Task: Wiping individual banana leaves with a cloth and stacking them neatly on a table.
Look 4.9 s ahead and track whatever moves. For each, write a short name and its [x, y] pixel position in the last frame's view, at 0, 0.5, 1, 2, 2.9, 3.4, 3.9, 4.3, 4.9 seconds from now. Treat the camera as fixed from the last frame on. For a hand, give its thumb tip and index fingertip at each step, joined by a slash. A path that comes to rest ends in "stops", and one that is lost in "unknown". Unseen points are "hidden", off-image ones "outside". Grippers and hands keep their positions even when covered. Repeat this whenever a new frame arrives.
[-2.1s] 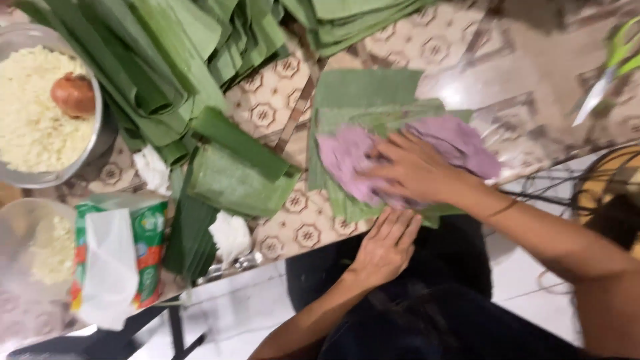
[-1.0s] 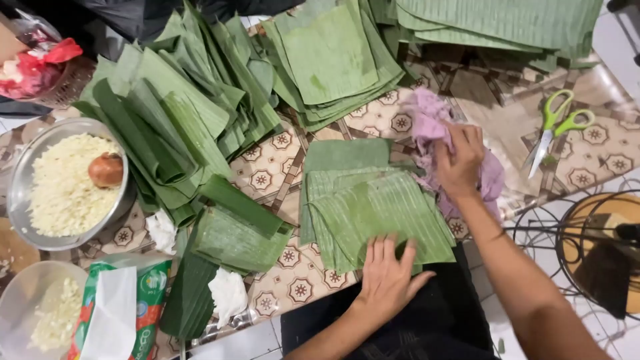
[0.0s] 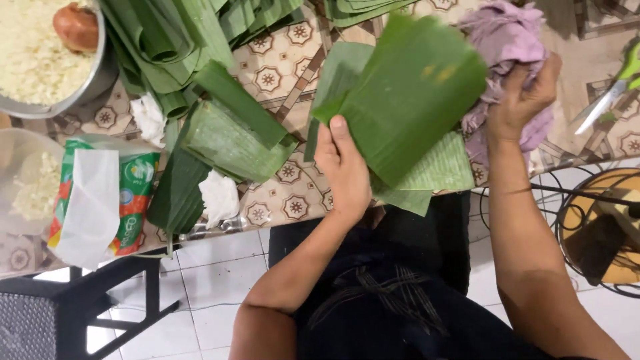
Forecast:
purple cloth: [505, 70] [518, 69] [503, 82] [503, 92] [486, 92] [494, 96] [492, 95] [403, 108] [402, 146]
cut banana leaf: [410, 97] [375, 76] [397, 121] [396, 122] [381, 126] outside hidden hidden hidden
cut banana leaf: [432, 165] [432, 165] [432, 165] [432, 165] [432, 165] [432, 165] [432, 165] [379, 129] [392, 129]
left hand: [338, 125]/[345, 150] [350, 149]/[352, 163] [423, 189]/[403, 168] [366, 153]/[351, 172] [344, 154]/[342, 171] outside [402, 123]/[394, 122] [382, 208]/[380, 188] [387, 207]/[379, 189]
right hand: [533, 57]/[522, 58] [561, 54]/[545, 52] [521, 58]/[517, 51] [514, 124]/[486, 108] [457, 76]/[468, 61] [464, 83]/[475, 68] [469, 80]/[478, 69] [388, 142]/[372, 119] [378, 147]/[361, 136]

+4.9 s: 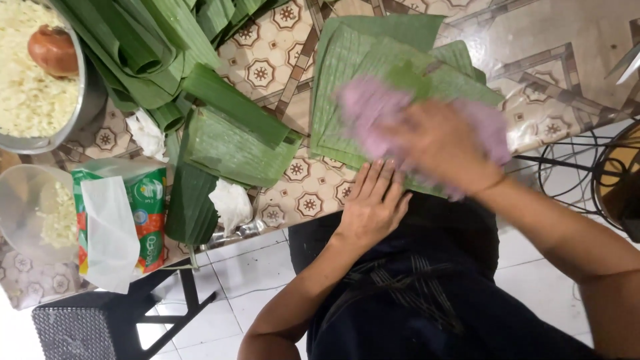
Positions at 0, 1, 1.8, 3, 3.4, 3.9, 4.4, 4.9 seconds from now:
purple cloth: [420, 125] [560, 61] [581, 27] [415, 69] [443, 55] [485, 75] [507, 64] [512, 71]
cut banana leaf: [408, 108] [427, 112] [523, 102] [375, 110] [391, 94] [406, 78] [423, 19] outside
left hand: [410, 192]/[399, 174] [446, 165]/[417, 152] [429, 157]/[435, 147] [426, 181]/[414, 148] [423, 179]/[415, 149] [375, 130]/[381, 128] [359, 53]/[373, 90] outside
right hand: [393, 130]/[374, 121] [607, 38]/outside [600, 39]/outside [378, 78]/[371, 70] [396, 46]/[392, 34] [481, 63]/[486, 54] [517, 63]/[526, 51] [501, 79]/[511, 49]

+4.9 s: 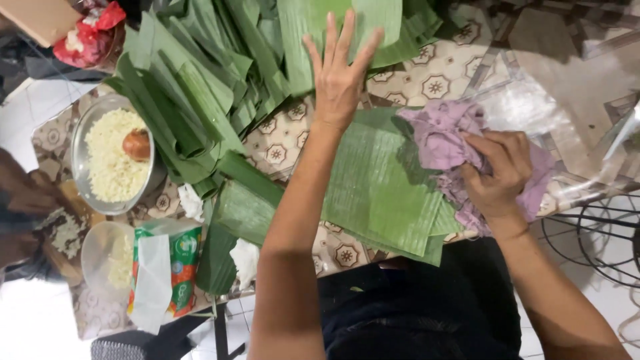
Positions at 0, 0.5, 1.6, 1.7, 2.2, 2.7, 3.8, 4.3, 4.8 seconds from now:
purple cloth: [470, 155] [472, 158] [392, 200] [392, 174] [398, 190] [412, 146] [497, 144] [520, 158] [396, 195]
banana leaf with yellow marks: [380, 185] [380, 185] [354, 181] [358, 165] [360, 189] [375, 199] [378, 192] [386, 196] [384, 180]
left hand: [344, 59]/[377, 30] [384, 63]/[368, 25] [400, 262]/[397, 251] [403, 267]/[401, 242] [393, 256]/[398, 241] [408, 257]/[404, 230] [400, 232]/[402, 222] [349, 200]/[343, 195] [395, 253]/[384, 232]
right hand: [459, 163]/[470, 137] [456, 160]/[466, 136] [364, 225]/[338, 220] [366, 184]/[338, 182] [400, 192]/[385, 173] [372, 154]/[364, 138] [508, 91]/[502, 112] [510, 135]/[479, 124] [364, 212]/[349, 191]

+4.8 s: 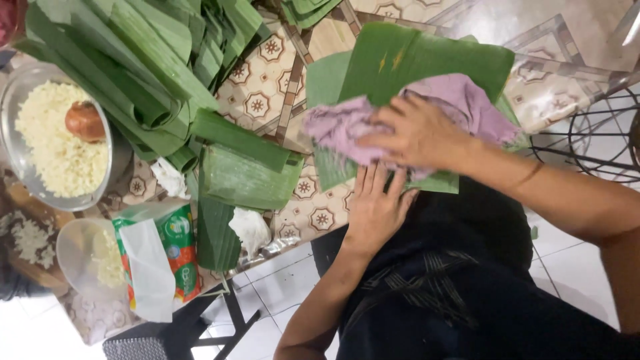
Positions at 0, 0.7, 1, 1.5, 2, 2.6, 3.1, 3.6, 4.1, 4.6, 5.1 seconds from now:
purple cloth: [410, 122] [475, 36] [450, 72] [474, 55] [493, 65] [495, 60] [499, 56] [491, 64] [488, 65] [412, 127] [479, 37]
banana leaf with yellow marks: [425, 85] [391, 102] [379, 122] [356, 100] outside outside outside outside outside hidden hidden
small banana leaf: [431, 133] [431, 133] [431, 133] [431, 133] [431, 133] [431, 133] [431, 133] [431, 133] [428, 124] [424, 94] [403, 118]
left hand: [416, 185]/[401, 165] [415, 186]/[412, 160] [374, 170]/[361, 160] [343, 133]/[322, 132] outside outside outside outside [444, 146]/[448, 120] [454, 207]/[446, 177] [466, 193]/[442, 165]
right hand: [375, 148]/[356, 127] [437, 31]/[436, 9] [421, 76]/[417, 59] [493, 58]/[487, 33] [465, 74]/[472, 46] [472, 70]/[477, 40] [467, 68]/[476, 40] [462, 69]/[472, 44] [461, 64]/[469, 39] [394, 137]/[387, 127] [453, 23]/outside

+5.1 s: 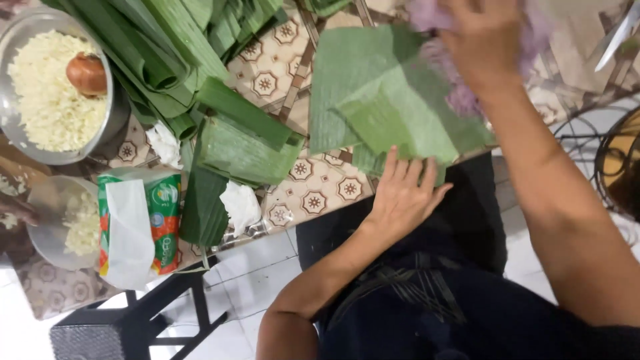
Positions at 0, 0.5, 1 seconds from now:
purple cloth: [475, 40] [519, 54] [485, 26]
small banana leaf: [398, 115] [414, 102] [396, 83]
left hand: [452, 183]/[433, 155] [439, 139]/[436, 142] [373, 116]/[374, 132]
right hand: [453, 26]/[443, 1] [548, 51]/[555, 26] [454, 44]/[473, 24]

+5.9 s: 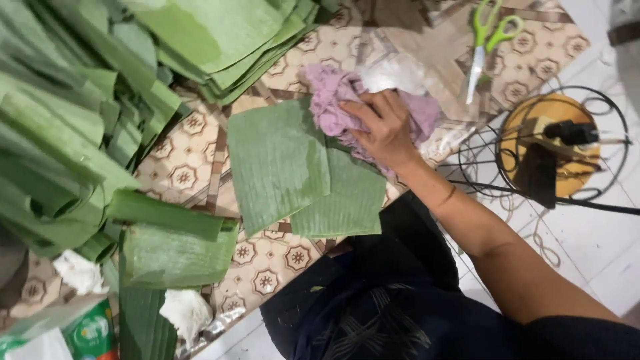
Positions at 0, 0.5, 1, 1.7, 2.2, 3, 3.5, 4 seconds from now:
purple cloth: [365, 110] [365, 112] [369, 114] [398, 93] [343, 146] [428, 81] [431, 80] [439, 77]
gray-green banana leaf: [278, 162] [278, 162] [278, 162] [313, 145] [327, 132] [333, 136] stops
right hand: [345, 130]/[344, 107] [347, 128]/[349, 105] [349, 108]/[348, 100] [417, 76]/[411, 69] [322, 163]/[306, 160] [459, 74]/[462, 62] [460, 79]/[478, 64] [475, 73]/[485, 57]

